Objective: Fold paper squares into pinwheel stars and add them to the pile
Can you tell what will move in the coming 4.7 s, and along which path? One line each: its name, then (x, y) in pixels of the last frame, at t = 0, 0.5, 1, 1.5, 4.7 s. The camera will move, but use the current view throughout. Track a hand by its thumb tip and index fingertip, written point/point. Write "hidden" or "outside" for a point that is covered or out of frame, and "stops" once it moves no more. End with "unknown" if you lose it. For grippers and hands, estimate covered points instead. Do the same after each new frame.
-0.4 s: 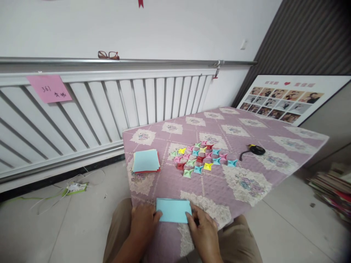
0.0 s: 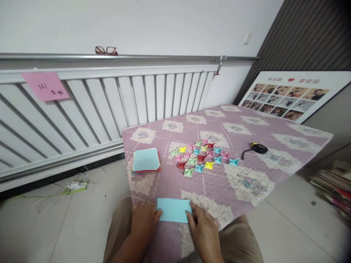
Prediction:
left hand: (159, 208)/(155, 214) (159, 207)/(155, 212) (159, 206)/(154, 211) (159, 207)/(154, 211) (151, 213)/(159, 214)
right hand: (189, 211)/(189, 204) (189, 210)/(189, 203) (189, 210)/(190, 203) (189, 209)/(190, 202) (163, 222)/(164, 218)

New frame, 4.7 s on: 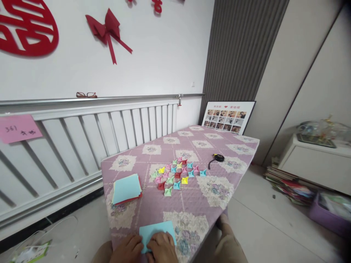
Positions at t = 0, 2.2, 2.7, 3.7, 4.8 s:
light blue paper sheet: (157, 235) (156, 236) (157, 235) (146, 258) (151, 250)
right hand: (147, 254)/(147, 249) (150, 245)/(149, 248) (154, 249)/(148, 247) (158, 257)/(152, 261) (160, 256)/(158, 262)

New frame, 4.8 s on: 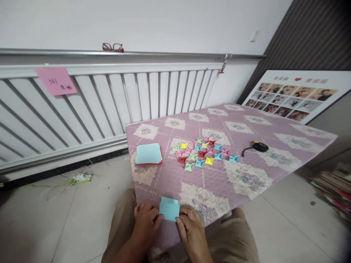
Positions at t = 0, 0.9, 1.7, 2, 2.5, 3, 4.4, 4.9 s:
light blue paper sheet: (169, 210) (169, 209) (169, 209) (169, 209) (169, 210) (170, 208) (169, 210) (180, 203)
left hand: (159, 214)/(159, 219) (160, 211)/(157, 217) (161, 210)/(157, 216) (160, 210)/(157, 216) (161, 212)/(163, 210) (170, 223)/(174, 220) (155, 224)/(160, 220) (149, 220)/(153, 209)
right hand: (178, 218)/(175, 221) (178, 215)/(179, 222) (177, 215)/(179, 221) (178, 214)/(179, 220) (178, 214)/(180, 218) (181, 223)/(175, 217) (177, 210)/(178, 204) (185, 218)/(180, 217)

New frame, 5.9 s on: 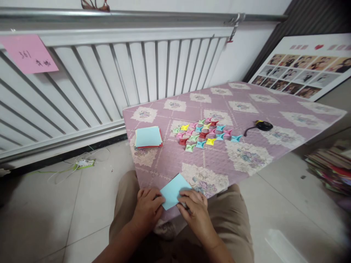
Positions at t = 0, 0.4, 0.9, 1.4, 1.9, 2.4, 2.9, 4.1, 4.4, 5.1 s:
left hand: (159, 203)/(165, 201) (162, 197)/(161, 200) (163, 193)/(160, 197) (163, 192)/(161, 196) (164, 190)/(160, 196) (163, 190)/(159, 194) (164, 190)/(159, 194) (168, 195)/(172, 193) (163, 195)/(172, 192) (155, 196)/(169, 188)
right hand: (179, 203)/(178, 201) (182, 201)/(179, 202) (183, 203)/(179, 203) (183, 208)/(177, 201) (181, 210)/(176, 201) (181, 210)/(177, 201) (179, 211)/(176, 201) (170, 209)/(168, 199) (166, 215)/(165, 198) (177, 210)/(176, 201)

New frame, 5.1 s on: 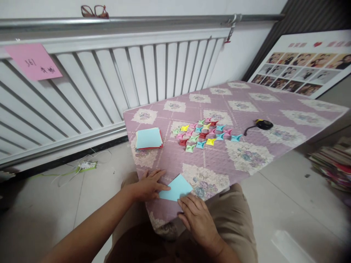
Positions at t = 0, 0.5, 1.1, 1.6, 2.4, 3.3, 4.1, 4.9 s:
left hand: (156, 197)/(169, 189) (154, 204)/(165, 198) (154, 200)/(159, 198) (161, 194)/(165, 193) (173, 198)/(178, 188) (164, 199)/(172, 195) (166, 187)/(163, 190) (168, 184)/(164, 186)
right hand: (178, 211)/(177, 201) (179, 210)/(178, 201) (180, 207)/(178, 201) (178, 200)/(179, 203) (177, 192)/(179, 199) (184, 202)/(176, 197) (185, 207)/(176, 198) (186, 208)/(176, 200)

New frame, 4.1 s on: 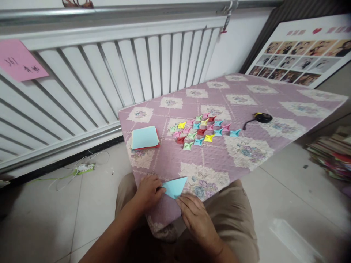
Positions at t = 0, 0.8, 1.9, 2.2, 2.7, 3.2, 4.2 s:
left hand: (164, 188)/(161, 192) (166, 185)/(162, 187) (166, 185)/(162, 186) (167, 185)/(162, 185) (167, 186)/(162, 185) (167, 186)/(162, 184) (162, 181)/(156, 179)

